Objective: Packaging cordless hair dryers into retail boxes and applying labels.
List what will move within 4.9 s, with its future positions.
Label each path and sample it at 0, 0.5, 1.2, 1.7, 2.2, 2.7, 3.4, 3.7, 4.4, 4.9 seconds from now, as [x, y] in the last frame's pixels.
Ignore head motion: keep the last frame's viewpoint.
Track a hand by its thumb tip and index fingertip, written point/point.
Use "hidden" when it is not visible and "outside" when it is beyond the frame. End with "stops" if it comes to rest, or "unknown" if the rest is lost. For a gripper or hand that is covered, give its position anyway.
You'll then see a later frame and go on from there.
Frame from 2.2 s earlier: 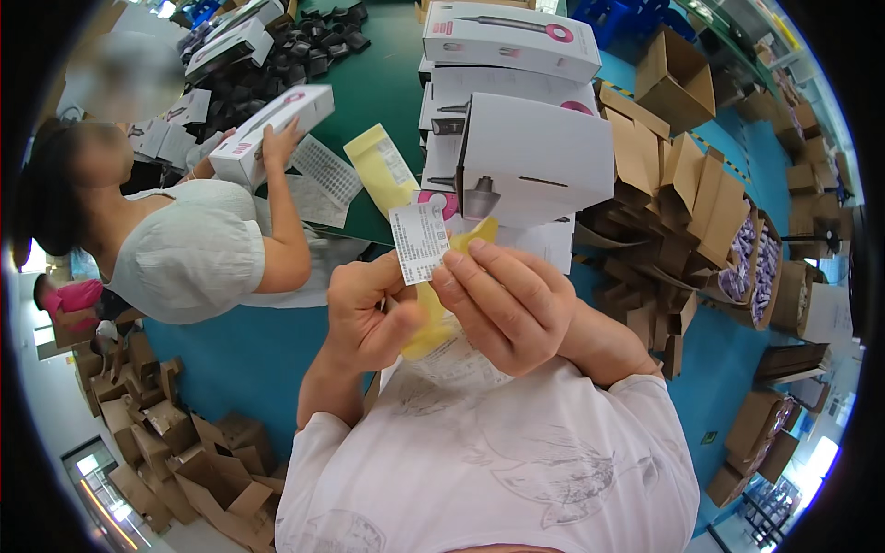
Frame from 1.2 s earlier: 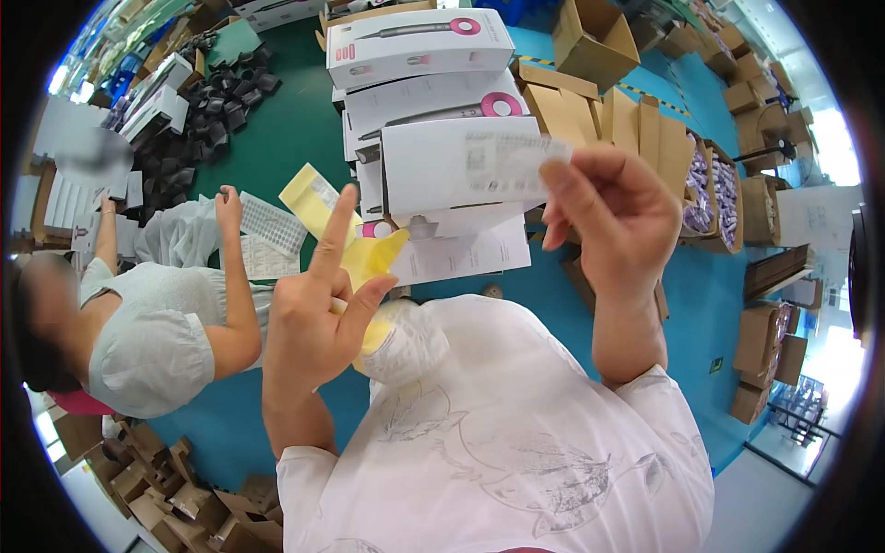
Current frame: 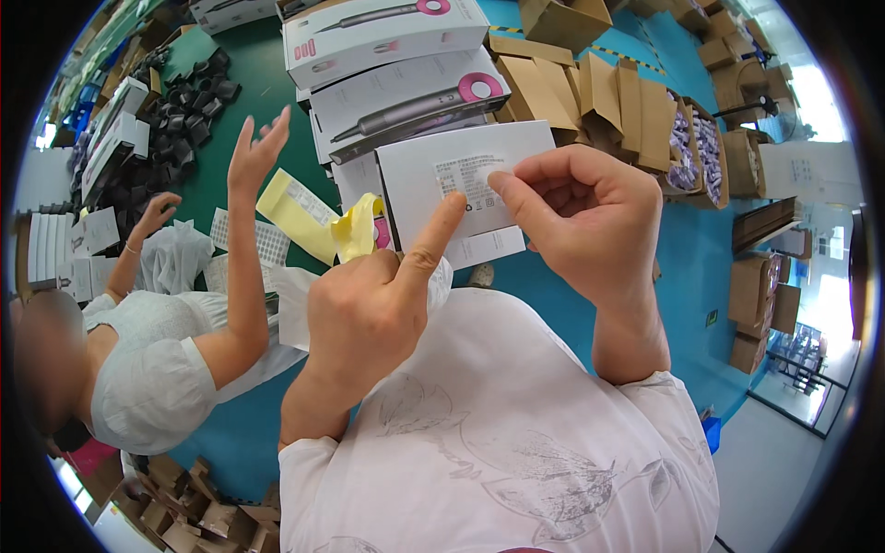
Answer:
white hair dryer box: [463, 180] [462, 179] [448, 175] [465, 171] [249, 40] [186, 126] [179, 125] [179, 125] [179, 125] hidden
white hair dryer box: [407, 101] [407, 101] [407, 101] [407, 101] [407, 101] [407, 101] [407, 101] [407, 101] [423, 134] [442, 181]
white printed label: [472, 181] [461, 180] [453, 176] [472, 165] [232, 105] [160, 102] [183, 114] [183, 114] hidden hidden
yellow-backed label sheet: [362, 229] [358, 218] [431, 272] [354, 223] [369, 340] [363, 405] [362, 369] [364, 312] [372, 237] [383, 311]
sheet of round gray stickers: hidden hidden hidden hidden [368, 404] [384, 447] [353, 420] [340, 368] [330, 283] [334, 367]
left hand: [410, 261]/[452, 201] [401, 264]/[441, 208] [399, 251]/[429, 205] [419, 255]/[440, 196] [333, 333]/[314, 323] [319, 411]/[343, 411] [321, 353]/[335, 356] [326, 269]/[336, 254] [352, 192]/[344, 177] [339, 264]/[331, 239]
right hand: [503, 181]/[516, 180] [482, 164]/[537, 107] [491, 153]/[510, 104] [536, 214]/[534, 93] [292, 17]/outside [182, 124]/[196, 86] [322, 127]/[314, 108] [521, 99]/[524, 92] [514, 113]/[510, 105] [552, 162]/[549, 136]

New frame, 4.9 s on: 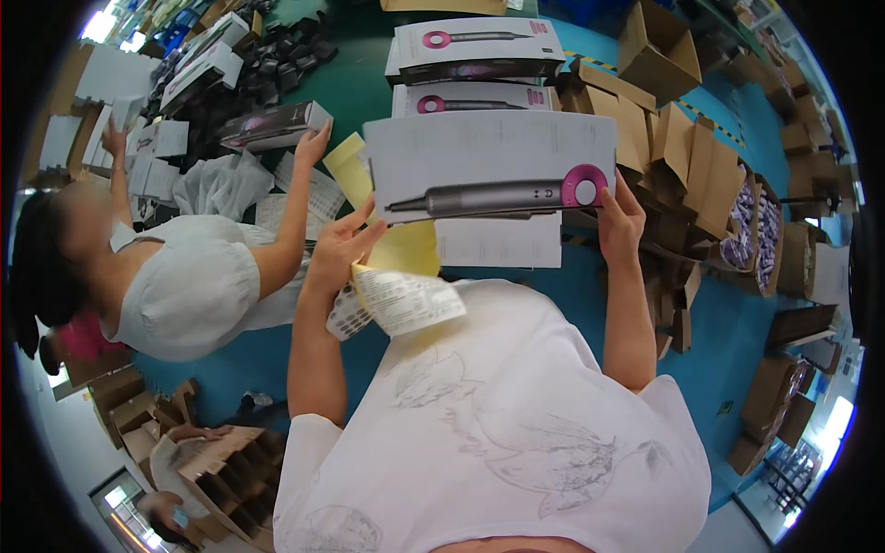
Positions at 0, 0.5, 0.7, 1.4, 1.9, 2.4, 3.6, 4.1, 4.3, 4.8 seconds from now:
white hair dryer box: [491, 169] [494, 232] [499, 229] [499, 247] [505, 273] [447, 196] [489, 231] [493, 220] [492, 220] [493, 236]
yellow-backed label sheet: [408, 281] [370, 313] [378, 319] [343, 310] [303, 350] [377, 342] [383, 337] [395, 323] [393, 316] [386, 323]
sheet of round gray stickers: [346, 317] [329, 345] [330, 340] hidden hidden hidden [361, 365] [377, 351] [376, 347] [370, 360]
left hand: [381, 224]/[381, 202] [310, 261]/[347, 277] [352, 275]/[351, 258] [305, 232]/[357, 240] [332, 267]/[378, 278] [351, 258]/[390, 263] [401, 298]/[401, 291] [388, 254]/[395, 265] [391, 251]/[392, 275] [375, 253]/[400, 278]
right hand: [604, 189]/[608, 165] [573, 241]/[595, 180] [586, 225]/[607, 206] [644, 239]/[639, 220] [633, 186]/[610, 148] [516, 209]/[509, 187] [532, 203]/[503, 183] [584, 228]/[573, 234] [575, 236]/[564, 240] [581, 254]/[580, 262]

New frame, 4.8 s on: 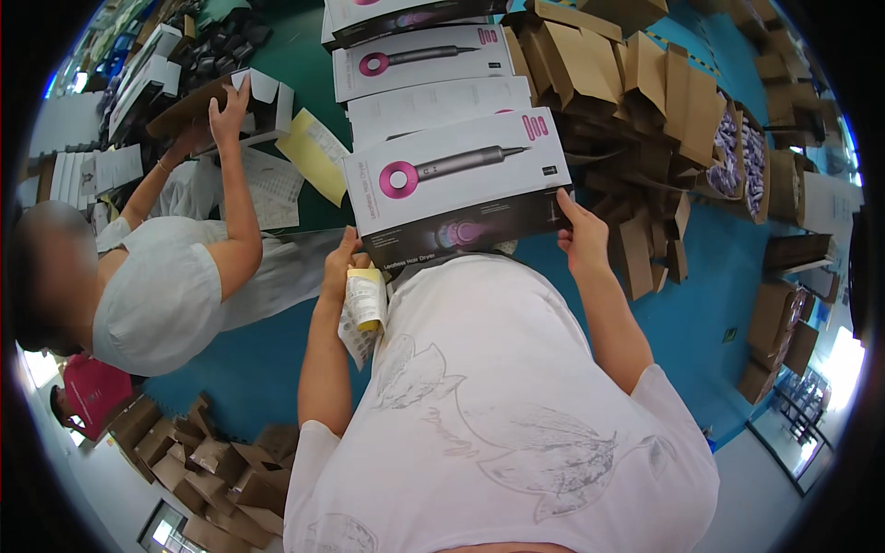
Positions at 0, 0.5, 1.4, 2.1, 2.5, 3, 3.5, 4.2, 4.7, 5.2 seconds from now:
white hair dryer box: [459, 187] [447, 152] [476, 138] [442, 137] [439, 139] [439, 141] [439, 151] [445, 141] stops
yellow-backed label sheet: [365, 297] [369, 308] [381, 293] [345, 298] [359, 293] [352, 300] [337, 312] [380, 269] [362, 271] [374, 240]
sheet of round gray stickers: [355, 339] [331, 324] [334, 316] [301, 308] [316, 307] [311, 305] [320, 305] [334, 305] [338, 305] [342, 305]
white instruction booklet: hidden [426, 174] hidden [433, 191] [418, 186] [396, 180] hidden hidden hidden hidden
left hand: [341, 225]/[372, 248] [365, 239]/[367, 235] [371, 219]/[370, 182] [342, 221]/[355, 181] [358, 222]/[373, 184] [355, 227]/[363, 182] [340, 230]/[348, 182] [342, 192]/[355, 172] [317, 203]/[353, 171] [326, 200]/[358, 186]
right hand: [561, 193]/[562, 202] [565, 86]/[581, 68] [441, 141]/[436, 119] [442, 148]/[441, 126] [387, 34]/[389, 21] [157, 75]/[169, 64] [433, 192]/[401, 170] [428, 149]/[429, 147] [424, 136]/[423, 133] [427, 149]/[421, 143]

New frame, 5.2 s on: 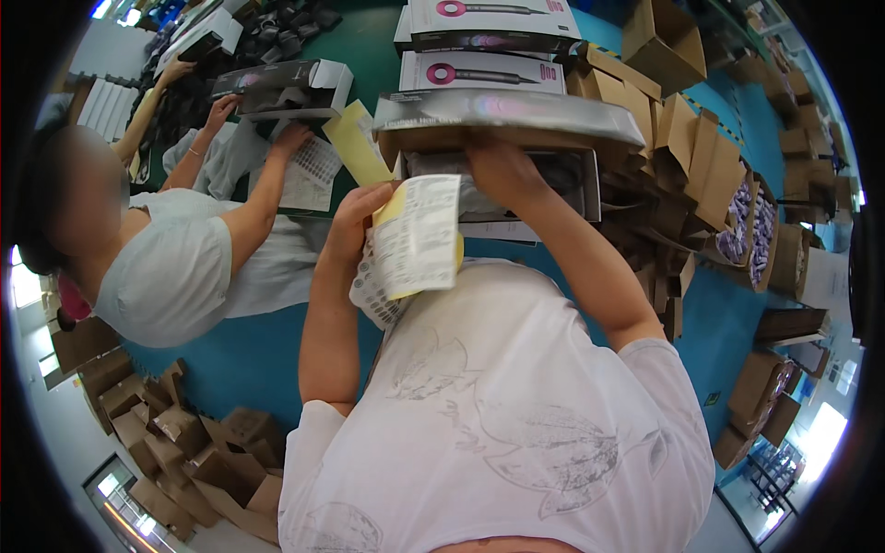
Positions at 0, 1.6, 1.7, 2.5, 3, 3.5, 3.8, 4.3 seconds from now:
yellow-backed label sheet: [419, 235] [435, 225] [418, 228] [432, 275] [435, 282] [439, 284] [435, 283] [406, 181]
sheet of round gray stickers: [373, 290] [600, 198] [592, 201] [524, 208] [509, 223] [504, 225] [503, 219] [465, 247]
left hand: [384, 185]/[413, 181] [391, 184]/[374, 203] [404, 211]/[378, 226] [505, 221]/[506, 206] [497, 219]/[509, 197] [499, 215]/[508, 192] [492, 209]/[498, 191] [498, 209]/[506, 197]
right hand: [477, 164]/[471, 158] [620, 221]/[628, 190] [613, 225]/[617, 203] [524, 215]/[527, 202] [525, 201]/[532, 188] [524, 202]/[528, 192] [530, 205]/[535, 198] [570, 202]/[574, 198]

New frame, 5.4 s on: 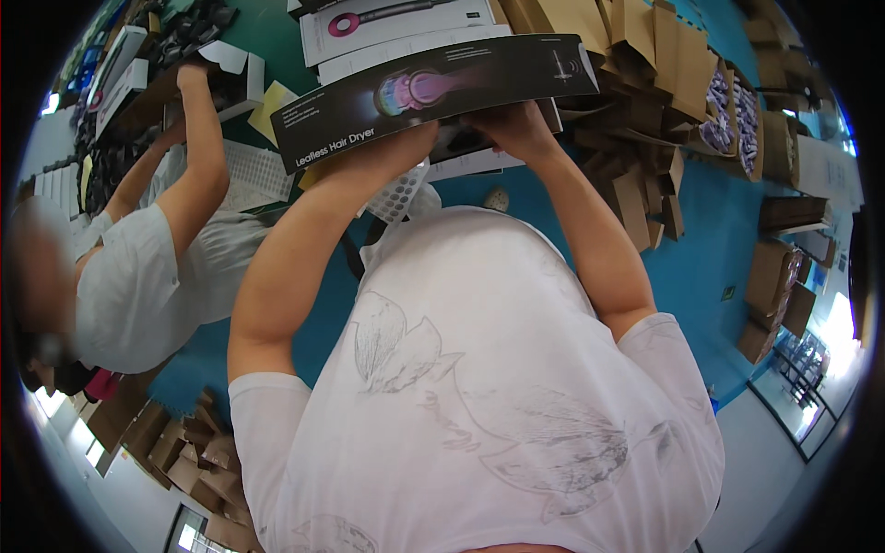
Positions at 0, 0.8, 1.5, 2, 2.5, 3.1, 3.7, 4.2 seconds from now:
white hair dryer box: [431, 105] [431, 105] [431, 105] [431, 105] [443, 124] [433, 102] [436, 129] [442, 138]
yellow-backed label sheet: [312, 177] [312, 175] [308, 178] [327, 222] [256, 270] [261, 223] [292, 279] [285, 273]
sheet of round gray stickers: [398, 196] [399, 194] [397, 196] [378, 210] [331, 269] [321, 213] [333, 253] [347, 273]
left hand: [480, 76]/[471, 67] [437, 112]/[433, 98] [433, 114]/[429, 97] [416, 159]/[417, 120] [333, 217]/[312, 203] [314, 141]/[315, 137] [319, 194]/[327, 176] [339, 213]/[327, 184]
right hand: [466, 118]/[466, 104] [465, 116]/[468, 101] [465, 107]/[470, 85] [453, 114]/[461, 116] [566, 96]/[578, 92] [553, 68]/[560, 36] [556, 113]/[567, 74] [564, 165]/[556, 128]

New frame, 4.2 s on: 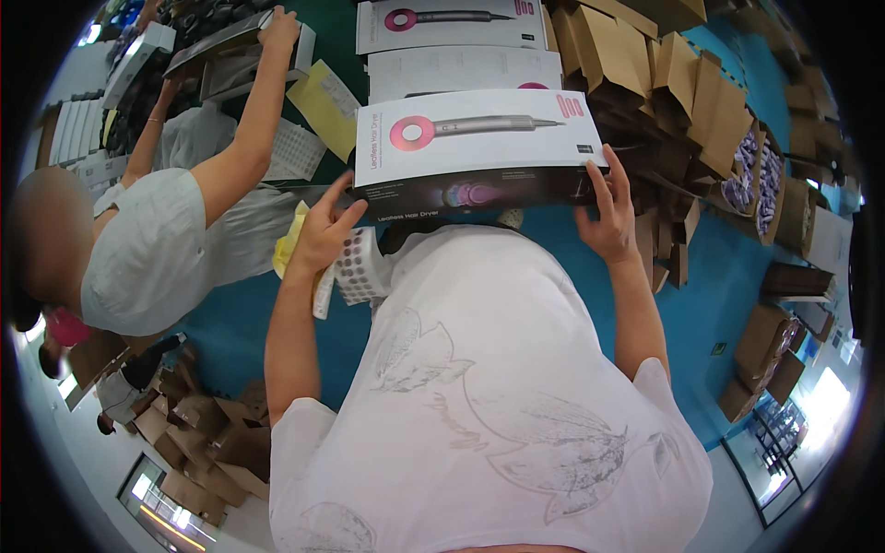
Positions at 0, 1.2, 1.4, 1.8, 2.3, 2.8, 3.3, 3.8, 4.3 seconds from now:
yellow-backed label sheet: [297, 256] [305, 249] [308, 246] [320, 261] [321, 266] [332, 286] [345, 290] [351, 299] [353, 297]
sheet of round gray stickers: [358, 267] [368, 267] [368, 268] [374, 265] [376, 268] [373, 271] [386, 274] stops
left hand: [360, 207]/[353, 175] [368, 201]/[361, 184] [369, 201]/[363, 179] [373, 201]/[372, 188] [376, 203]/[379, 190] [382, 209]/[391, 212] [395, 219]/[402, 211] [391, 213]/[402, 215] [395, 219]/[403, 207]
right hand: [586, 199]/[586, 163] [582, 212]/[586, 173] [574, 207]/[580, 169] [566, 217]/[594, 176] [583, 198]/[592, 171] [587, 192]/[594, 163] stops

